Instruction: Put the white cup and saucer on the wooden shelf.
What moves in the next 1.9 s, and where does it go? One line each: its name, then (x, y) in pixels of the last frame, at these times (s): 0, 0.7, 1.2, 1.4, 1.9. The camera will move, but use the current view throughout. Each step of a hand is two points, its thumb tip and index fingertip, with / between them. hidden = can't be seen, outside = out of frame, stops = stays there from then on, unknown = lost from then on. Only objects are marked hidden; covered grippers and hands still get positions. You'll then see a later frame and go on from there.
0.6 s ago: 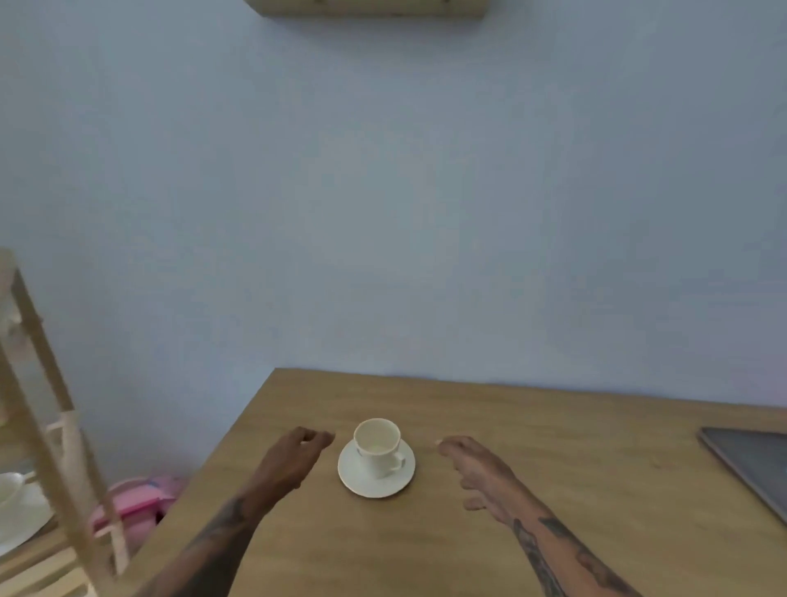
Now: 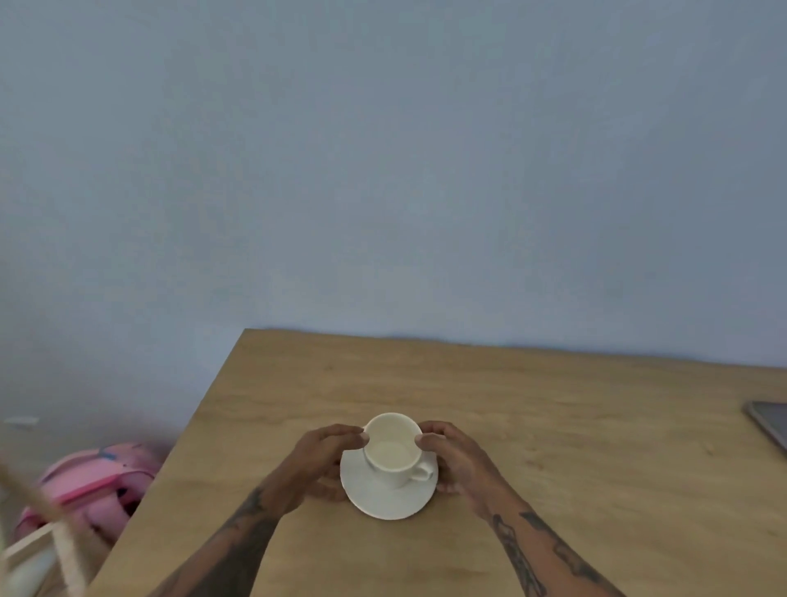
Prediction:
white cup and saucer: (390, 466) (485, 579) outside hidden outside
left hand: (371, 441)/(370, 438) (444, 547)/(439, 519) outside unknown
right hand: (417, 442)/(414, 434) (536, 522)/(527, 501) outside outside outside

